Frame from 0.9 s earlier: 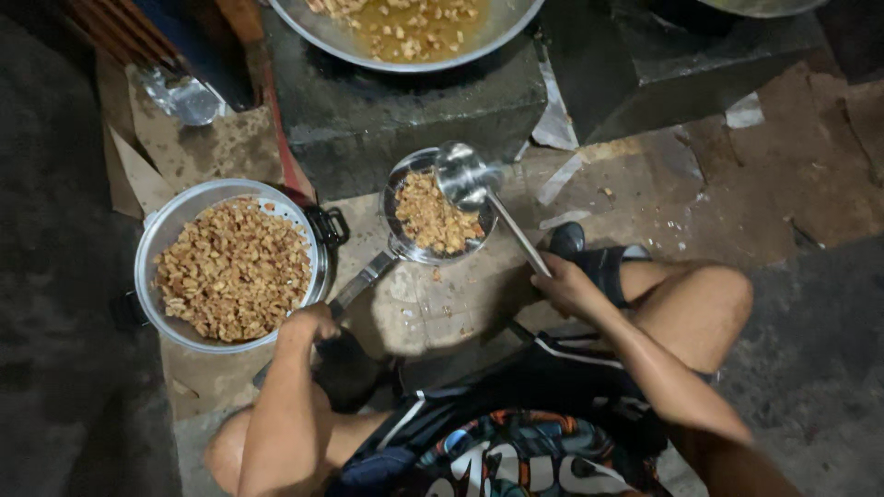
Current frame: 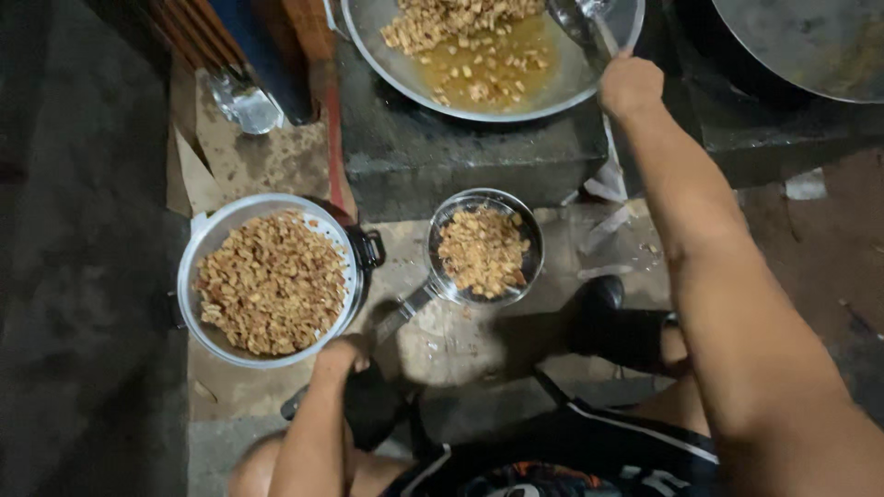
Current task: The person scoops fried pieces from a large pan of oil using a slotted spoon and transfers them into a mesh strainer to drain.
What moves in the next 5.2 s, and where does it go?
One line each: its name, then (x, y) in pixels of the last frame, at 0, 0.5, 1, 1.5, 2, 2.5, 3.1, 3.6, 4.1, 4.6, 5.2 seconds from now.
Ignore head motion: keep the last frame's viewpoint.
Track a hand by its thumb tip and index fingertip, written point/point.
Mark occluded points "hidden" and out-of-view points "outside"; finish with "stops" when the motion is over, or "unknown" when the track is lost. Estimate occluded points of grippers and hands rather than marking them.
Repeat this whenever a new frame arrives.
long-handled steel ladle: (591, 22) (505, 103) (414, 84) (509, 175) (567, 276) (555, 259) (552, 258) (532, 273) (593, 247) (539, 108) (535, 142)
left hand: (359, 367)/(356, 361) (369, 362)/(362, 352) (358, 367)/(355, 354) (357, 359)/(354, 346) (355, 358)/(351, 345) (358, 359)/(354, 347) (359, 358)/(354, 347) (360, 357)/(353, 347) (363, 352)/(356, 343) (364, 355)/(361, 341) (374, 363)/(375, 347)
right hand: (612, 72)/(626, 58) (576, 151)/(584, 148) (483, 97)/(485, 106) (591, 165)/(576, 170) (611, 311)/(599, 298) (584, 324)/(588, 296) (582, 337)/(588, 305) (581, 349)/(584, 318) (651, 334)/(639, 321) (567, 128)/(581, 84) (477, 318)/(463, 321)

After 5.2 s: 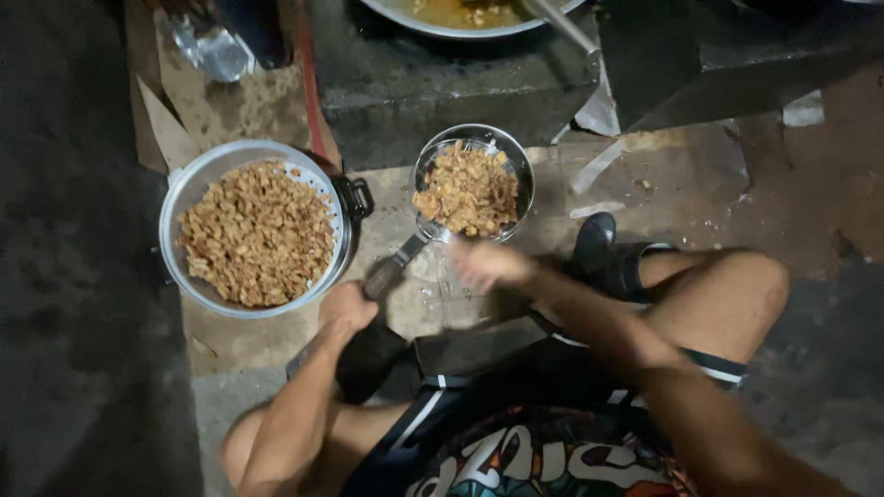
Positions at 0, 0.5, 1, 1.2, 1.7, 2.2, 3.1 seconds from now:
right hand: (469, 253)/(455, 260) (392, 261)/(386, 271) stops

